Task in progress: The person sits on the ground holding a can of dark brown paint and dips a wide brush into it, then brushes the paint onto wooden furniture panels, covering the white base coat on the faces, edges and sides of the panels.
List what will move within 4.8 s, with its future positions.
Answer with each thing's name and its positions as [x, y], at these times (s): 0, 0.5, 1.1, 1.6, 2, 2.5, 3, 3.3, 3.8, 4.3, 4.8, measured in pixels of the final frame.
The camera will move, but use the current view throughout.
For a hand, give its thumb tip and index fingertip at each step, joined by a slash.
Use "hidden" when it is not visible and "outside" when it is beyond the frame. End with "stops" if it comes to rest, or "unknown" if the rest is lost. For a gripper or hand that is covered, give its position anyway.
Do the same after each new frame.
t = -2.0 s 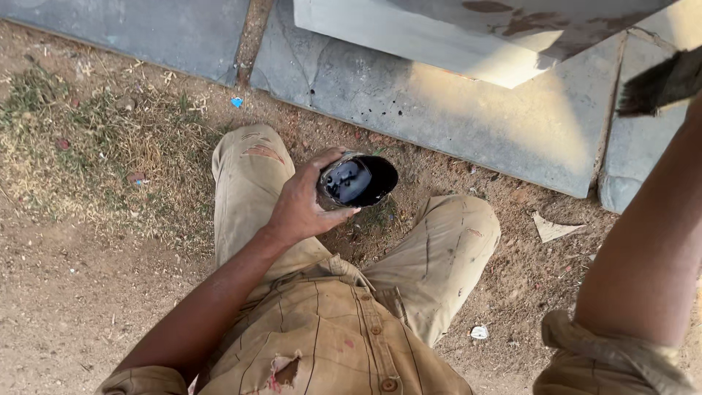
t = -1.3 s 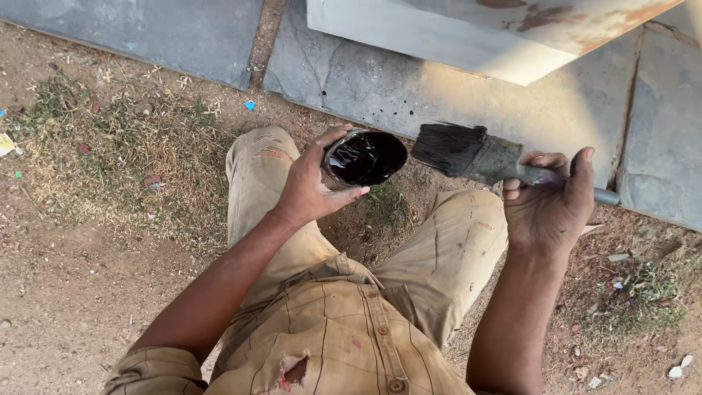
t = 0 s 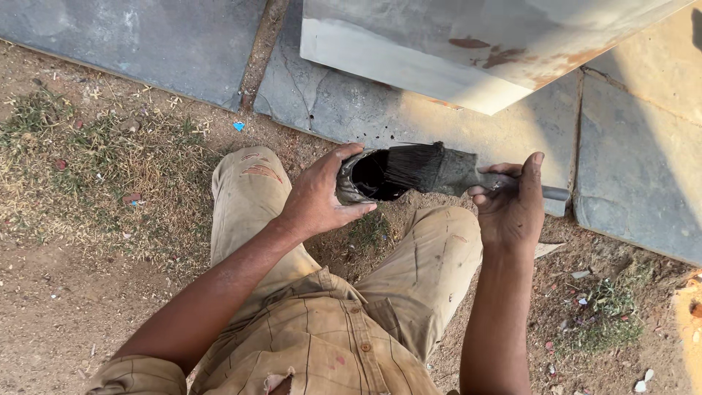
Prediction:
paint-streaked open can: [372, 178] [418, 102] [357, 206] [350, 205] stops
wide paintbrush with grey handle: [472, 177] [551, 108] outside [459, 15] outside outside outside outside outside outside [395, 41]
left hand: [372, 208]/[357, 145] [418, 147]/[391, 84] [366, 228]/[349, 183] [362, 224]/[344, 180] [360, 224]/[344, 176] [360, 227]/[341, 177] [357, 228]/[341, 174] [356, 229]/[340, 173] [355, 229]/[339, 174] [357, 231]/[336, 175] [355, 228]/[337, 180]
right hand: [540, 161]/[501, 175] [616, 144]/[581, 135] [545, 62]/[564, 45] [488, 36]/[499, 17] [473, 17]/[481, 2] [402, 6]/outside [376, 1]/outside outside outside outside [412, 52]/[410, 39]

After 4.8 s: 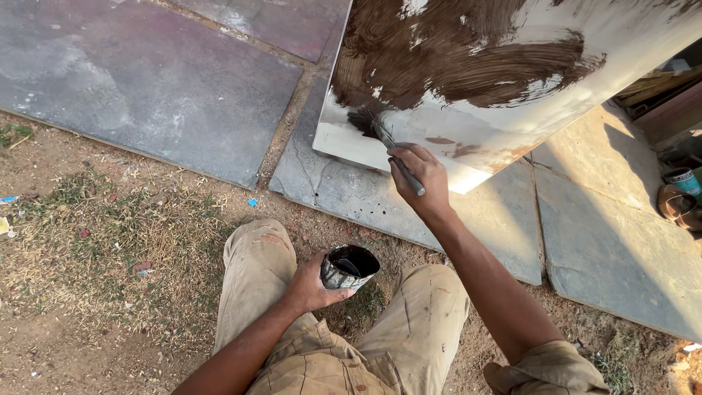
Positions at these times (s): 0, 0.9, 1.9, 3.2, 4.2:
wide paintbrush with grey handle: [387, 144] [392, 113] [524, 80] [528, 40] [377, 137]
right hand: [399, 151]/[398, 142] [398, 135]/[394, 125] [548, 99]/[561, 86] [495, 78]/[500, 67] [388, 151]/[386, 141]

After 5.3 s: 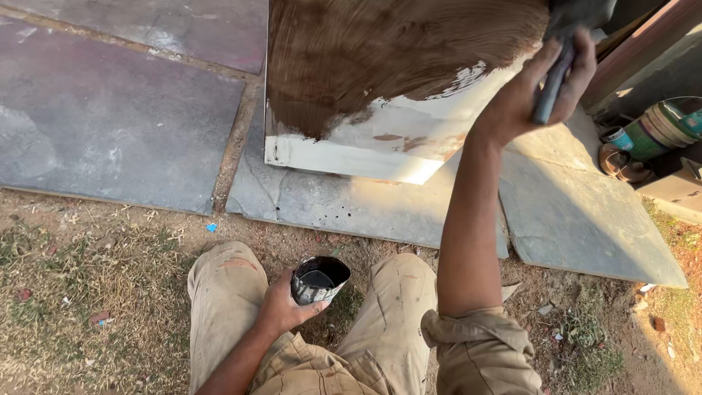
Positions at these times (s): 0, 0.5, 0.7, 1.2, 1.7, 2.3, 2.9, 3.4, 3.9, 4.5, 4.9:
wide paintbrush with grey handle: [571, 35] [451, 133] [479, 125] [457, 161] [666, 104] [593, 48] [513, 109] [477, 127] [449, 147] [424, 143] [400, 132]
right hand: [531, 39]/[543, 28] [438, 145]/[448, 140] [464, 140]/[472, 137] [458, 153]/[456, 155] [664, 60]/[625, 61] [605, 44]/[577, 56] [501, 148]/[500, 136] [484, 150]/[483, 139] [466, 161]/[464, 151] [433, 159]/[430, 150] [412, 152]/[408, 141]

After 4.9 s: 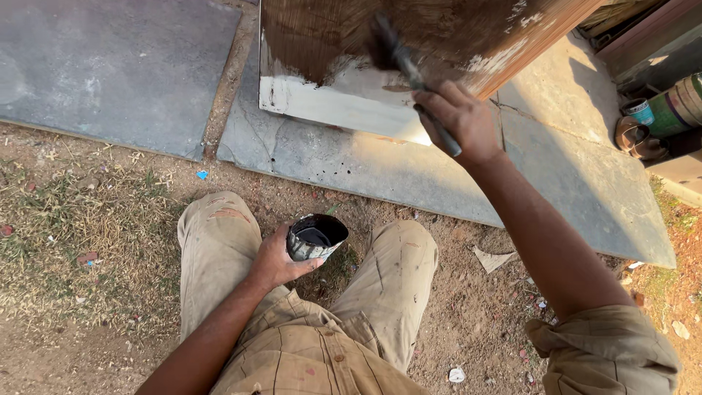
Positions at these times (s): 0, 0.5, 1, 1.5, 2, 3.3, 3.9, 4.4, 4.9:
paint-streaked open can: [315, 239] [314, 239] [317, 241] [318, 242] [317, 241] [316, 242] [292, 239] [333, 218] [335, 217]
wide paintbrush with grey handle: [415, 80] [466, 115] [539, 78] [518, 88] [513, 86] outside [419, 222] [411, 217] [380, 215]
left hand: [325, 260]/[306, 216] [325, 259]/[307, 216] [326, 260]/[308, 223] [327, 262]/[311, 223] [327, 261]/[308, 222] [329, 261]/[310, 219] [300, 264]/[279, 213] [330, 243]/[323, 191] [321, 239]/[325, 195]
right hand: [426, 104]/[423, 91] [488, 118]/[487, 111] [518, 113]/[520, 106] [525, 103]/[527, 97] [490, 122]/[493, 112] [623, 39]/[630, 33] [469, 213]/[437, 219] [460, 195]/[426, 211] [387, 197]/[373, 211]

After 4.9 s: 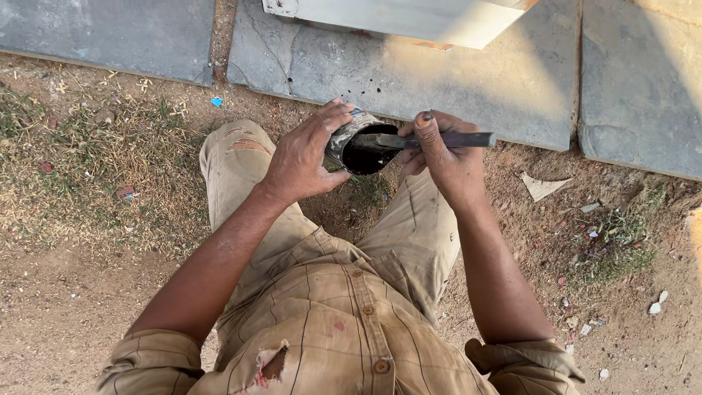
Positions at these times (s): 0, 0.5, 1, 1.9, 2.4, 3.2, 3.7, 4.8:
paint-streaked open can: [362, 144] [365, 134] [406, 64] [357, 172] [350, 179] [347, 176] stops
wide paintbrush with grey handle: [415, 142] [459, 126] [539, 112] outside outside [350, 13] [316, 24] [376, 10]
left hand: [347, 169]/[348, 118] [360, 162]/[349, 99] [406, 108]/[386, 32] [362, 199]/[339, 148] [359, 204]/[337, 153] [356, 203]/[333, 151] stops
right hand: [424, 118]/[406, 135] [526, 98]/[478, 120] [617, 94]/[562, 106] [487, 37]/[490, 14] [431, 35]/[431, 15] [356, 41]/[352, 26] [330, 40]/[320, 23] [378, 43]/[371, 30]

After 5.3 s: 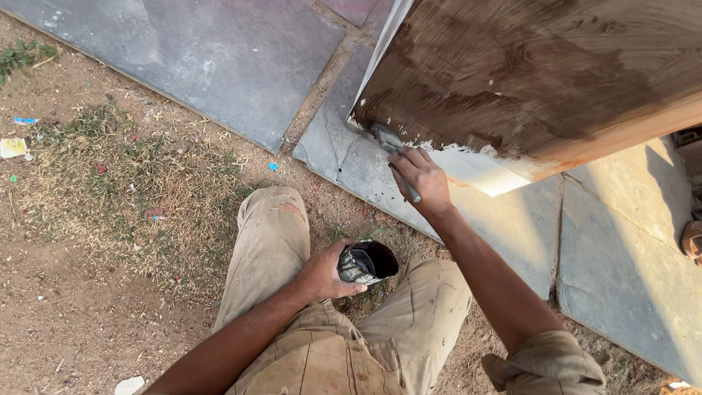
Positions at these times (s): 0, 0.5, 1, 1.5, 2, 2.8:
wide paintbrush with grey handle: [395, 151] [378, 142] [407, 161] [445, 165] [450, 173] [411, 138]
right hand: [393, 171]/[391, 158] [378, 166]/[376, 155] [412, 171]/[411, 161] [446, 190]/[443, 180] [447, 198]/[445, 188] [404, 166]/[406, 155]

